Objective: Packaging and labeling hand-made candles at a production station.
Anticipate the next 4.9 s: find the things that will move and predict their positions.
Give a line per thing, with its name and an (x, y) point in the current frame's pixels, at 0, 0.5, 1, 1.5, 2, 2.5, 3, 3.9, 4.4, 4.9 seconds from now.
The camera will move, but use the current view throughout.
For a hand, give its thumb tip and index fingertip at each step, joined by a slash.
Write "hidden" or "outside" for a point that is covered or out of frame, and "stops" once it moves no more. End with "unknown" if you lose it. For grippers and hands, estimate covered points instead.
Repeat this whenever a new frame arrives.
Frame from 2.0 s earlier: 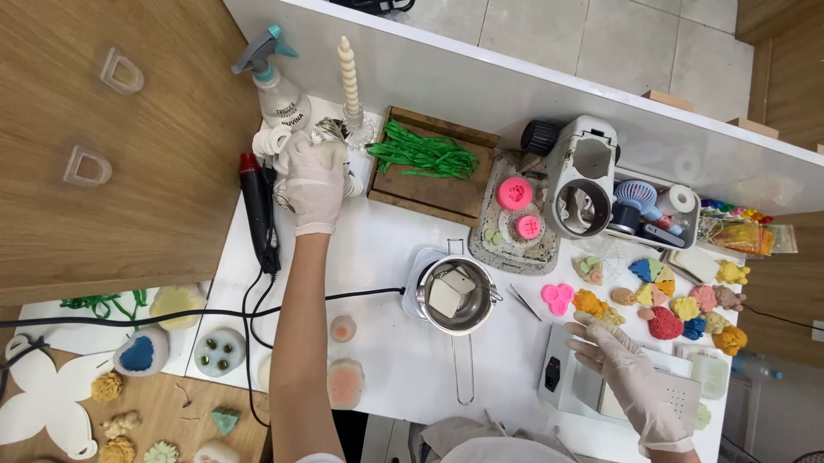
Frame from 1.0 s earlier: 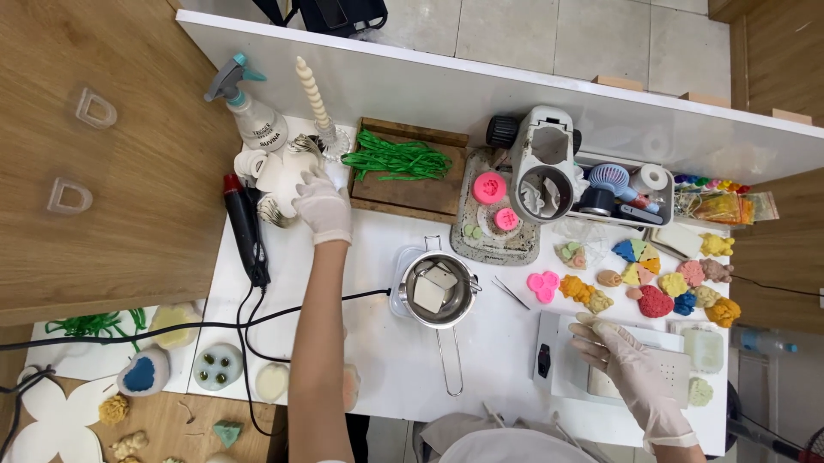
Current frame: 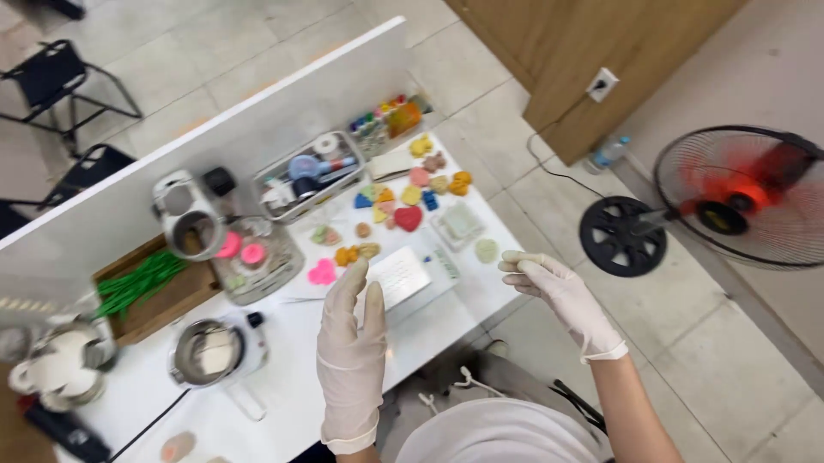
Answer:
left hand: (376, 294)/(358, 266) (768, 335)/(782, 308) outside outside outside outside outside outside outside outside
right hand: (527, 264)/(507, 258) outside/(817, 397) outside outside outside outside outside outside outside outside

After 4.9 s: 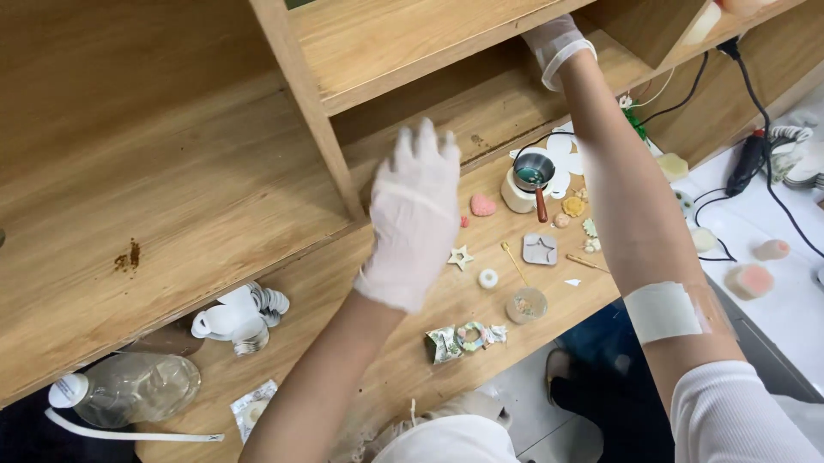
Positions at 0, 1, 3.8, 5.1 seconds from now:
leaf-patterned gift box: hidden hidden (534, 438) (399, 329)
leaf-patterned gift box: hidden hidden (378, 381) (349, 317)
leaf-patterned gift box: hidden (652, 195) (409, 364) (372, 343)
left hand: (444, 178)/(439, 142) (520, 201)/(520, 178) (475, 412)/(469, 394) (373, 360)/(360, 354)
right hand: (529, 36)/(510, 12) (608, 246)/(652, 164) unknown

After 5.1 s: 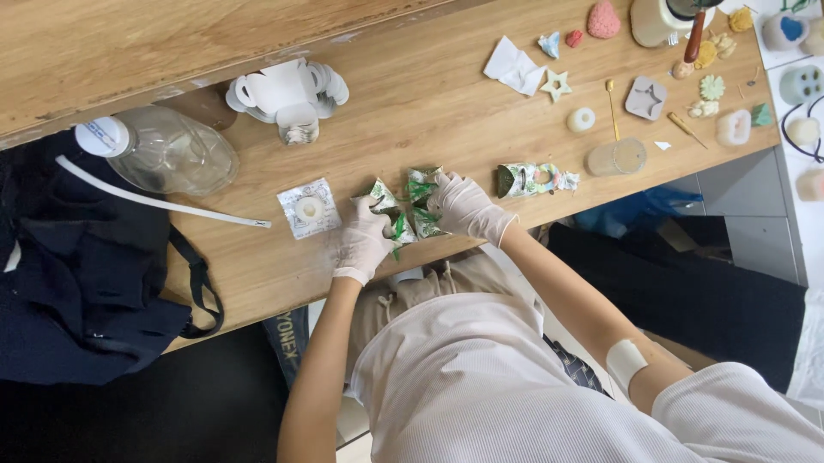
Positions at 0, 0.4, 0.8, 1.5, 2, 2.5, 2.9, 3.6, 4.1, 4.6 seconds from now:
leaf-patterned gift box: (429, 221) (427, 221) (421, 237) outside outside outside outside outside outside outside
leaf-patterned gift box: (425, 186) (423, 187) (412, 202) outside outside outside outside outside outside outside
leaf-patterned gift box: (380, 199) (381, 206) (336, 281) outside outside outside outside outside outside outside
leaf-patterned gift box: (398, 230) (402, 234) (379, 296) outside outside outside outside outside outside outside
left hand: (397, 245)/(386, 237) (393, 237)/(392, 231) (375, 293)/(359, 296) outside outside outside outside outside outside outside
right hand: (440, 220)/(438, 205) (434, 211)/(434, 194) (420, 231)/(423, 214) outside outside outside outside outside outside outside

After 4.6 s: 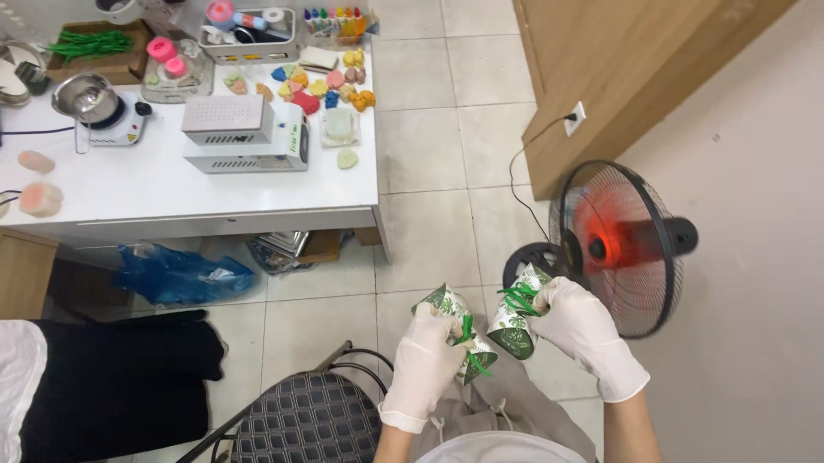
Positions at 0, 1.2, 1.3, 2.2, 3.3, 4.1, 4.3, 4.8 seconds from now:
leaf-patterned gift box: (512, 331) (319, 92) (285, 91) (162, 64) (86, 76) (96, 90) (117, 79) (83, 42)
leaf-patterned gift box: (530, 288) (329, 62) (299, 62) (189, 56) (133, 54) stops
leaf-patterned gift box: (442, 307) (195, 109) (162, 114) (92, 112) stops
leaf-patterned gift box: (476, 356) (228, 134) (193, 143) (94, 133) stops
green ribbon: (518, 304) (318, 72) (286, 70) (162, 61) (95, 48) (107, 23) (76, 1) (92, 11)
left hand: (470, 347)/(456, 337) (227, 140)/(221, 136) (199, 143)/(192, 138) (155, 99)/(129, 36) (58, 61)/(99, 64) (46, 52)/(115, 76) (65, 55)/(114, 69) (105, 48)/(84, 12)
right hand: (533, 324)/(542, 314) (334, 87)/(343, 81) (300, 84)/(311, 80) (194, 47)/(198, 55) (104, 19)/(111, 21) outside outside (99, 23)/(103, 19)

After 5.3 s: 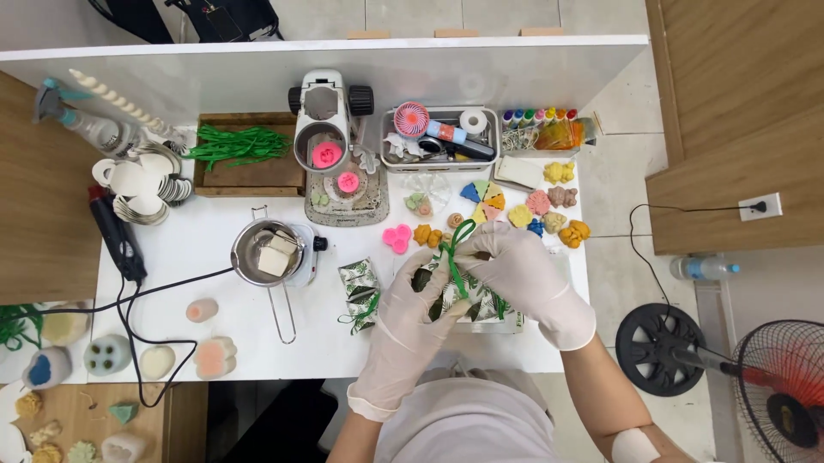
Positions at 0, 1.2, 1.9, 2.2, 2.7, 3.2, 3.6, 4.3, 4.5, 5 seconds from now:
leaf-patterned gift box: (440, 286) (322, 279) (316, 271) (169, 283) (146, 301) (170, 273) (186, 271) (194, 264) (243, 241) (347, 300)
green ribbon: (453, 250) (326, 241) (324, 237) (231, 189) (166, 85) (289, 145) (270, 145) hidden hidden hidden
left hand: (467, 307)/(447, 260) (356, 297)/(320, 252) (339, 290)/(300, 242) (194, 295)/(124, 271) (97, 312)/(123, 286) (130, 278)/(151, 257) (153, 272)/(165, 256) (138, 262)/(180, 236) (190, 253)/(231, 222) (302, 283)/(353, 243)
right hand: (465, 265)/(464, 261) (353, 265)/(346, 246) (362, 207)/(357, 201) (302, 107)/(302, 107) (176, 74)/(190, 81) (314, 149)/(325, 150) (316, 159)/(295, 125) (250, 161)/(250, 122) (309, 225)/(306, 199) (387, 295)/(387, 244)

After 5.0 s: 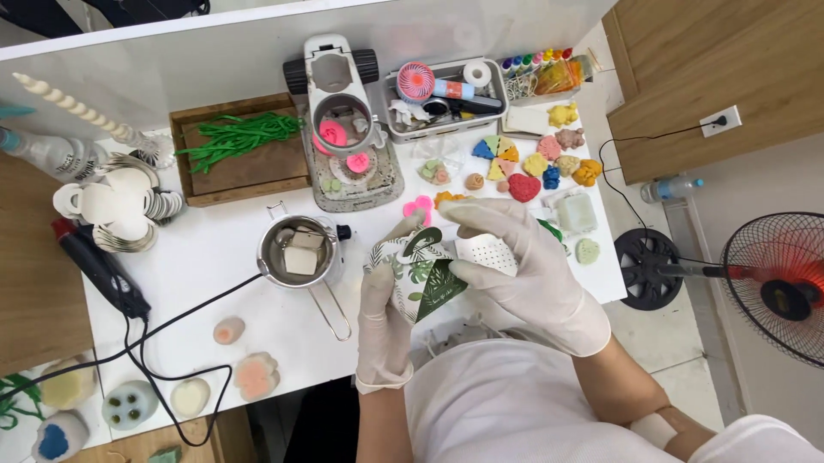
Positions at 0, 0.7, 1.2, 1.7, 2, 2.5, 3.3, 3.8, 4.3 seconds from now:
leaf-patterned gift box: (420, 274) (440, 251) (443, 252) (440, 246) (433, 247) (431, 242) (438, 229) (450, 234) (377, 287)
small plastic-wrapped candle: hidden hidden hidden hidden hidden hidden (438, 224) (448, 221) (375, 288)
left hand: (382, 261)/(409, 220) (422, 258)/(415, 253) (422, 248)/(422, 244) (426, 243)/(416, 223) (420, 232)/(413, 213) (449, 263)/(414, 248) (430, 247)/(409, 228) (448, 242)/(429, 200) (392, 298)/(361, 273)
right hand: (460, 262)/(456, 211) (443, 254)/(436, 245) (438, 254)/(437, 241) (461, 258)/(455, 245) (457, 255)/(427, 233) (446, 248)/(443, 242) (443, 234)/(455, 211) (455, 220)/(456, 206) (403, 258)/(393, 246)

